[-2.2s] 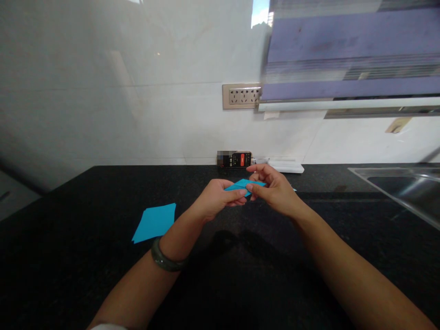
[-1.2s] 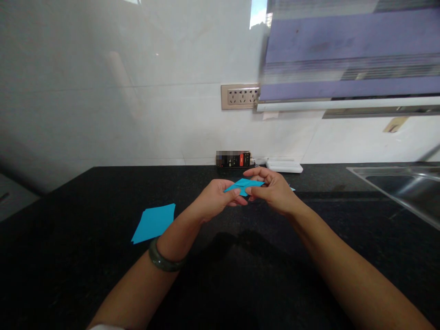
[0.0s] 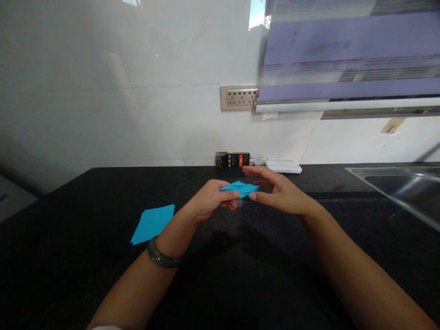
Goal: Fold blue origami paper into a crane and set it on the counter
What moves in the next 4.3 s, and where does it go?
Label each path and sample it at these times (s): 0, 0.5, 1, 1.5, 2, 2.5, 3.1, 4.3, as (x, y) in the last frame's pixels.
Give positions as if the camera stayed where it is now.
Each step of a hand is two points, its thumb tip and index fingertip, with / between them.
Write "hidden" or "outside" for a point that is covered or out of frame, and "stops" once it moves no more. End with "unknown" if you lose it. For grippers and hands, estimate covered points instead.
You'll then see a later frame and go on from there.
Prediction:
left hand: (241, 195)/(237, 198) (245, 192)/(241, 176) (243, 189)/(242, 189) (244, 190)/(243, 191) (244, 186)/(241, 188) (241, 188)/(242, 186) (240, 187)/(240, 189) (242, 188)/(240, 191)
right hand: (252, 197)/(244, 171) (249, 185)/(245, 187) (247, 189)/(243, 184) (250, 190)/(247, 189) (248, 189)/(243, 185) (248, 186)/(244, 187) (245, 188)/(244, 191) (248, 186)/(242, 182)

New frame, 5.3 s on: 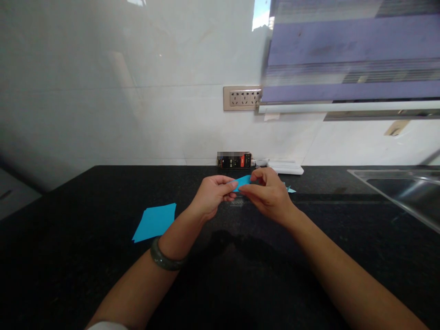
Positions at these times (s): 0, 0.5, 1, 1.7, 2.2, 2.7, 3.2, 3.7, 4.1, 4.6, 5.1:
left hand: (240, 184)/(239, 185) (243, 187)/(241, 188) (243, 186)/(243, 189) (238, 183)/(235, 178) (251, 191)/(244, 179) (248, 187)/(242, 182) (248, 188)/(244, 181) (246, 187)/(244, 183) (245, 187)/(244, 184) (248, 188)/(245, 183) (245, 184)/(244, 185)
right hand: (248, 191)/(241, 190) (245, 189)/(244, 190) (245, 187)/(245, 180) (249, 186)/(252, 179) (252, 182)/(249, 182) (251, 186)/(250, 183) (255, 187)/(253, 186) (251, 187)/(247, 182) (250, 186)/(247, 185) stops

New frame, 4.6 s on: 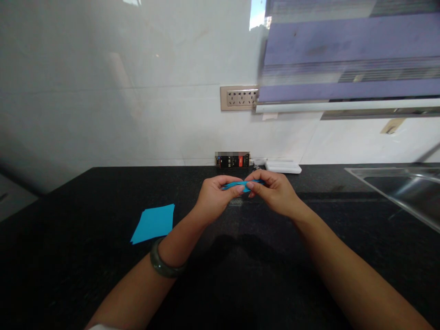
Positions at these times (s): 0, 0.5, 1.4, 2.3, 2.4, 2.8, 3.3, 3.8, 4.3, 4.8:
folded blue origami paper: (243, 186) (243, 187) (243, 189) (243, 178) (243, 181) (240, 181) (240, 185) (238, 182) (234, 178) (235, 179)

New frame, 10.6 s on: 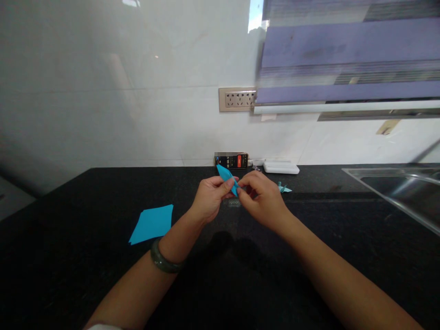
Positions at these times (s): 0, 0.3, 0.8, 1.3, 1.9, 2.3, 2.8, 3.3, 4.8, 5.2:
folded blue origami paper: (228, 180) (229, 180) (229, 180) (222, 178) (224, 178) (228, 183) (241, 188) (239, 182) (239, 191) (240, 196)
left hand: (236, 181)/(238, 182) (236, 185)/(239, 181) (236, 183)/(237, 185) (228, 175)/(229, 177) (233, 181)/(230, 182) (236, 182)/(232, 184) (242, 192)/(242, 198) (239, 184)/(238, 189) (250, 190)/(244, 193) (249, 193)/(248, 200)
right hand: (240, 190)/(237, 190) (240, 187)/(237, 186) (239, 187)/(237, 187) (240, 192)/(240, 195) (235, 187)/(235, 191) (241, 184)/(239, 185) (249, 173)/(247, 173) (244, 181)/(246, 179) (241, 185)/(247, 190) (242, 187)/(249, 189)

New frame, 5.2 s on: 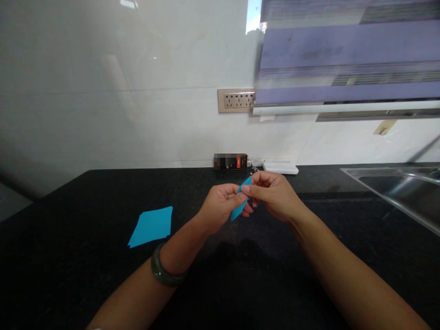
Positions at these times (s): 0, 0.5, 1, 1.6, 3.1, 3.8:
left hand: (250, 194)/(249, 201) (250, 194)/(252, 205) (251, 192)/(248, 198) (253, 193)/(250, 197) (255, 198)/(251, 204) (243, 186)/(248, 190)
right hand: (243, 189)/(250, 191) (244, 187)/(256, 193) (245, 182)/(247, 191) (251, 175)/(253, 195) (250, 175)/(257, 195) (240, 189)/(239, 186)

